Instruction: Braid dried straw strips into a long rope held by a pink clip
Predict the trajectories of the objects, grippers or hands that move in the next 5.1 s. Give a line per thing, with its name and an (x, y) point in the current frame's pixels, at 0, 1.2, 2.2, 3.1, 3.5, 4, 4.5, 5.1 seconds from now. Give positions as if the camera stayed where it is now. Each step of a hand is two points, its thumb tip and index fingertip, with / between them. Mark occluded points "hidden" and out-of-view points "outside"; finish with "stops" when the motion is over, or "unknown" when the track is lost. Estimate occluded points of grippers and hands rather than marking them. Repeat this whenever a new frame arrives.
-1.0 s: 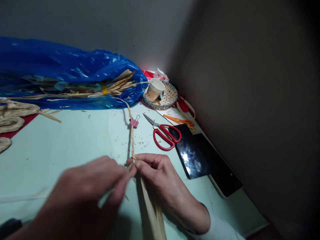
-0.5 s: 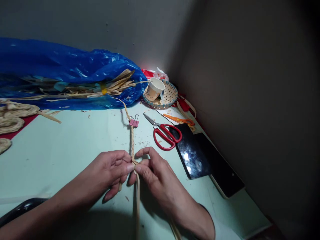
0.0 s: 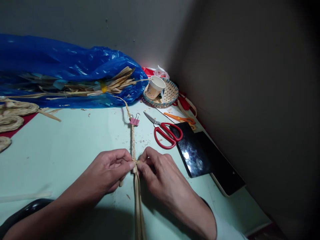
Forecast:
left hand: (143, 165)/(131, 172) (140, 169)/(134, 168) (143, 164)/(135, 176) (145, 162)/(136, 165) (145, 168)/(134, 169) (142, 156)/(136, 168) (139, 154)/(134, 165) (136, 157)/(137, 164)
right hand: (140, 163)/(142, 169) (141, 162)/(144, 172) (140, 160)/(143, 175) (138, 160)/(144, 172) (139, 162)/(143, 175) (141, 158)/(142, 170) (144, 157)/(144, 167) (136, 175)/(135, 183)

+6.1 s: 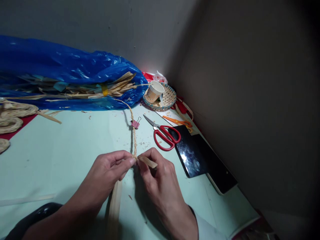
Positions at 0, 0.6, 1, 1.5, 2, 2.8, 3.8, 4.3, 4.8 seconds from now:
braided straw rope: (135, 149) (135, 151) (134, 151) (133, 152) (131, 151) (134, 153) (133, 154) (130, 157) (131, 158)
left hand: (140, 157)/(135, 169) (142, 167)/(138, 170) (142, 169)/(137, 172) (129, 167)/(128, 178) (130, 175)/(127, 184) (144, 164)/(137, 172) (136, 169)/(129, 184) (137, 173)/(125, 181) (136, 173)/(127, 182)
right hand: (140, 161)/(139, 169) (142, 179)/(132, 170) (138, 164)/(136, 169) (135, 164)/(130, 172) (135, 166)/(137, 182) (137, 167)/(127, 178) (140, 186)/(130, 187) (134, 182)/(133, 176) (129, 170)/(125, 187)

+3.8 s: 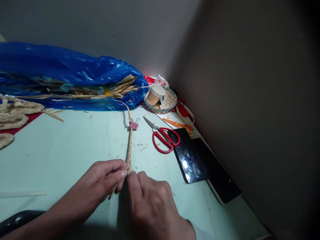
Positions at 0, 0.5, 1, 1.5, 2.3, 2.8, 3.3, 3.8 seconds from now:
left hand: (131, 170)/(123, 186) (131, 173)/(118, 181) (130, 173)/(120, 183) (123, 176)/(118, 195) (123, 203)/(134, 190) (136, 172)/(130, 178) (136, 173)/(123, 185) (130, 166)/(128, 179)
right hand: (134, 188)/(124, 189) (126, 181)/(126, 177) (123, 170)/(118, 187) (125, 169)/(129, 191) (123, 170)/(134, 191) (127, 174)/(128, 197) (130, 176)/(132, 196) (132, 177)/(131, 191)

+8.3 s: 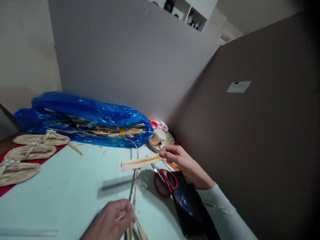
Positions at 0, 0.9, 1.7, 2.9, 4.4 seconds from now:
tapered dried straw strip: (142, 162) (150, 230) (152, 225) outside (147, 237)
left hand: (140, 206)/(129, 221) (145, 215)/(130, 227) (143, 218)/(133, 224) (148, 228)/(137, 229) (146, 226)/(147, 220)
right hand: (159, 152)/(165, 160) (154, 186)/(155, 182) (149, 203)/(152, 207) (141, 222)/(148, 225) (136, 224)/(147, 217)

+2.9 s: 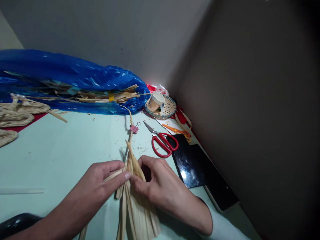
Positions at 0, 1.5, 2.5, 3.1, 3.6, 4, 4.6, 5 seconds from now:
tapered dried straw strip: (140, 193) (139, 191) (132, 198) (151, 200) (129, 201) (139, 194) (143, 189) (142, 190)
left hand: (140, 183)/(128, 184) (138, 181)/(141, 176) (136, 180)/(137, 178) (135, 169)/(127, 180) (135, 168)/(133, 180) (132, 168)/(133, 176) (134, 169)/(137, 170) (134, 169)/(137, 171)
right hand: (134, 178)/(142, 181) (126, 180)/(140, 174) (187, 143)/(185, 139) (140, 180)/(147, 193) (125, 212)/(132, 221) (139, 202)/(143, 217) (149, 226)/(141, 221) (153, 232)/(140, 221)

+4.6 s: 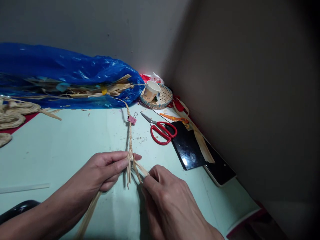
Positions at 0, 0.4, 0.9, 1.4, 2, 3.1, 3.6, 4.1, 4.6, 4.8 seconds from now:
braided straw rope: (130, 149) (130, 149) (130, 150) (129, 150) (129, 151) (123, 151) (126, 151) (124, 153) (125, 153) (127, 152)
tapered dried straw strip: (146, 174) (145, 175) (144, 174) (139, 177) hidden hidden hidden hidden hidden hidden
left hand: (135, 157)/(138, 159) (135, 157)/(138, 159) (137, 159)/(139, 159) (136, 161)/(137, 165) (132, 162)/(134, 174) (131, 167)/(127, 177) (123, 170)/(124, 187) (116, 187)/(128, 192) (124, 194)/(136, 190) (126, 166)/(124, 177)
right hand: (155, 205)/(147, 201) (158, 209)/(145, 202) (145, 200)/(138, 198) (144, 206)/(138, 209) (123, 202)/(123, 199) (118, 163)/(119, 177) (125, 164)/(130, 174) (124, 166)/(127, 176) (123, 165)/(129, 171) (127, 163)/(132, 171)

